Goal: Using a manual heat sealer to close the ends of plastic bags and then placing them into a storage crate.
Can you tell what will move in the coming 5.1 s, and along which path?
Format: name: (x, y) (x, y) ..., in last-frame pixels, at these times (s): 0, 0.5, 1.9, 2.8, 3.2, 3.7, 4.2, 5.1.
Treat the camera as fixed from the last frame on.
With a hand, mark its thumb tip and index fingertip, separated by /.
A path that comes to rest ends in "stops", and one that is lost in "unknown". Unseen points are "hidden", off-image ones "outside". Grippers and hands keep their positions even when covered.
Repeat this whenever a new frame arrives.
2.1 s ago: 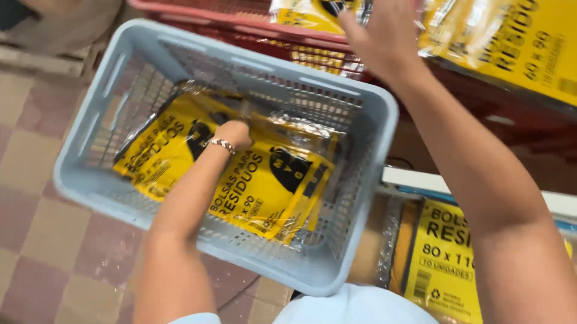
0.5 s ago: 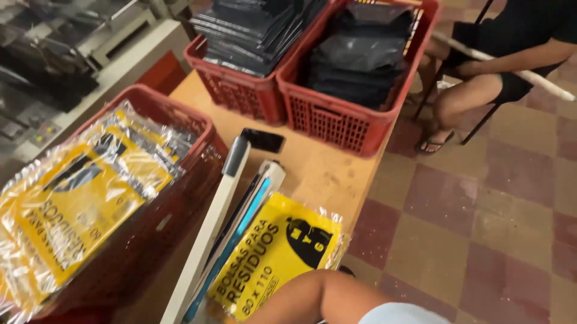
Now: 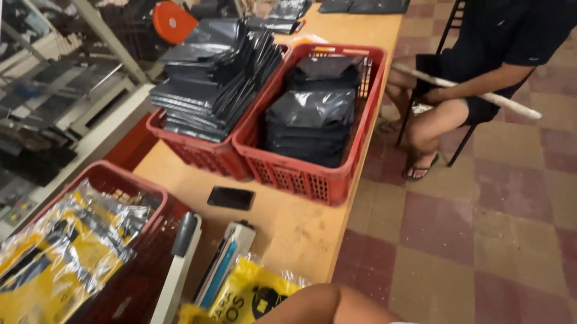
white heat sealer arm with grey grip: (171, 293) (171, 293) (170, 300) (193, 307) (196, 306) (195, 306) (176, 306) (173, 293)
yellow 60x90 trash bag pack: hidden outside outside outside outside outside outside (313, 223)

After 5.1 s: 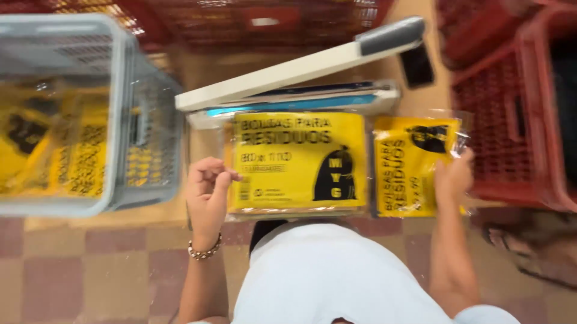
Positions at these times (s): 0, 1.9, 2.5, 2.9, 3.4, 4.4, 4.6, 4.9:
white heat sealer arm with grey grip: (302, 68) (302, 68) (302, 68) (302, 68) (305, 65) (290, 86) stops
yellow 60x90 trash bag pack: (113, 146) (100, 159) (291, 167) (293, 157) (294, 155) (291, 156) (291, 151) (292, 150)
left hand: (226, 171)/(219, 163) outside/(14, 177) (246, 125)/(249, 129) (239, 111)/(244, 117) (236, 104)/(243, 117) (257, 120)/(249, 134) (259, 118)/(256, 129) (259, 115)/(256, 128)
right hand: (435, 160)/(460, 152) (192, 169)/(214, 106) (333, 123)/(337, 119) (331, 98)/(336, 102) (283, 45)/(304, 42) (279, 70)/(306, 72) stops

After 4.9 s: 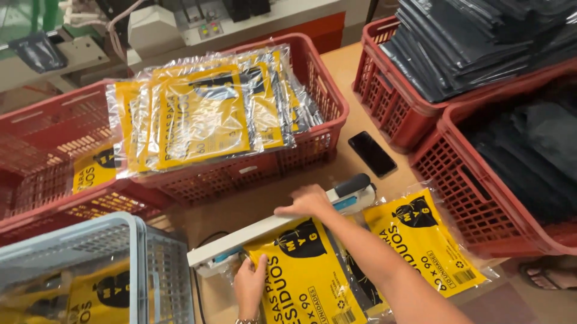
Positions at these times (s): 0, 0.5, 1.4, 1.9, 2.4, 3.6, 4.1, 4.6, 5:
white heat sealer arm with grey grip: (281, 219) (277, 222) (296, 205) stops
yellow 60x90 trash bag pack: (305, 279) (296, 275) (348, 294) (401, 257) (421, 241) stops
yellow 60x90 trash bag pack: (104, 302) (104, 302) (104, 302) (104, 302) (104, 302) (133, 312) outside outside outside
left hand: (265, 255)/(265, 267) (260, 255)/(255, 269) (332, 292)/(323, 294) (388, 269)/(372, 250) outside (111, 277)/(107, 271) (85, 285)/(76, 294) outside (249, 320)/(234, 318)
right hand: (272, 212)/(293, 201) (274, 212)/(291, 201) (412, 275)/(428, 265) (433, 255)/(446, 246) (446, 241)/(462, 228) (365, 284)/(370, 275) (341, 288)/(341, 282) outside/(228, 314) (328, 314)/(332, 296)

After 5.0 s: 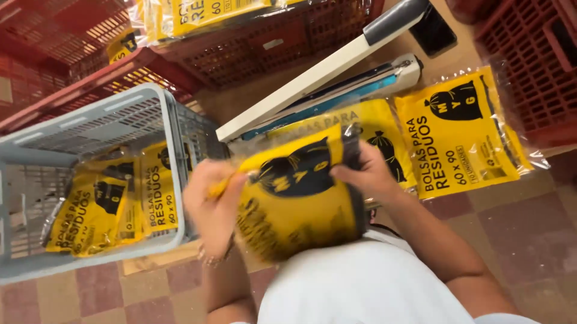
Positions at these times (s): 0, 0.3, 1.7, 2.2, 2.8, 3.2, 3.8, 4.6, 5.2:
white heat sealer arm with grey grip: (320, 74) (320, 74) (312, 89) (312, 94) (316, 94) (315, 95) (312, 77) stops
yellow 60x90 trash bag pack: (298, 193) (335, 172) (328, 162) (330, 169) (330, 167) (330, 164) (328, 159) (396, 156) (464, 130)
left hand: (248, 169)/(235, 166) (279, 140)/(277, 144) (264, 135)/(268, 142) (275, 138)/(278, 147) (297, 139)/(289, 152) (298, 137)/(289, 151) (296, 150)/(295, 149) (339, 122)/(341, 124) (132, 187)/(142, 184)
right hand: (327, 175)/(333, 160) (353, 138)/(355, 127) (300, 75)/(320, 73) (299, 85)/(321, 78) (301, 88)/(323, 80) (302, 87)/(323, 82) (351, 119)/(366, 94) (436, 145)/(442, 131) (445, 131)/(474, 109)

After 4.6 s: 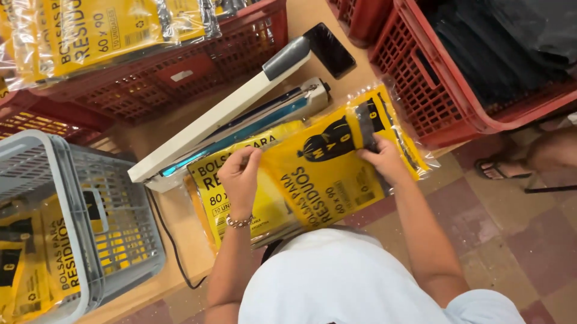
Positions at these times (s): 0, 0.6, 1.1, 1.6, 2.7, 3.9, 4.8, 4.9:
yellow 60x90 trash bag pack: (326, 169) (381, 139) stops
yellow 60x90 trash bag pack: (72, 241) (72, 241) (100, 226) (110, 229) outside (258, 177) stops
left hand: (258, 147)/(261, 149) (8, 255)/(24, 249) (70, 204)/(58, 209) (81, 192)/(76, 201) outside (193, 162)/(197, 162) (195, 166)/(201, 175) (199, 165)/(203, 176)
right hand: (353, 157)/(357, 145) (365, 141)/(385, 120) unknown

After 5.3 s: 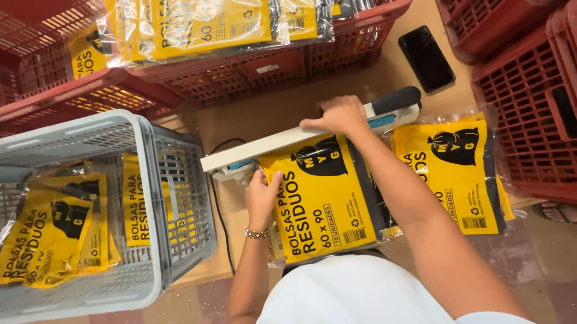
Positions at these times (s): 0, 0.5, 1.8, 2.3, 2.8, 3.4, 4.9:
white heat sealer arm with grey grip: (311, 131) (309, 132) (318, 119) stops
yellow 60x90 trash bag pack: (320, 198) (322, 198) (358, 205) (453, 166) (447, 158) stops
yellow 60x90 trash bag pack: (155, 200) (155, 200) (155, 200) (155, 200) (155, 200) (159, 198) (338, 252)
left hand: (281, 174)/(273, 178) (290, 178)/(277, 178) (302, 189)/(306, 193) (111, 289)/(128, 295) (135, 185)/(128, 191) (144, 168)/(140, 176) (265, 223)/(269, 226)
right hand: (298, 124)/(322, 112) (299, 125)/(322, 113) (400, 198)/(408, 183) (435, 164)/(467, 146) (396, 176)/(410, 165) (375, 194)/(387, 185) (396, 191)/(394, 196)

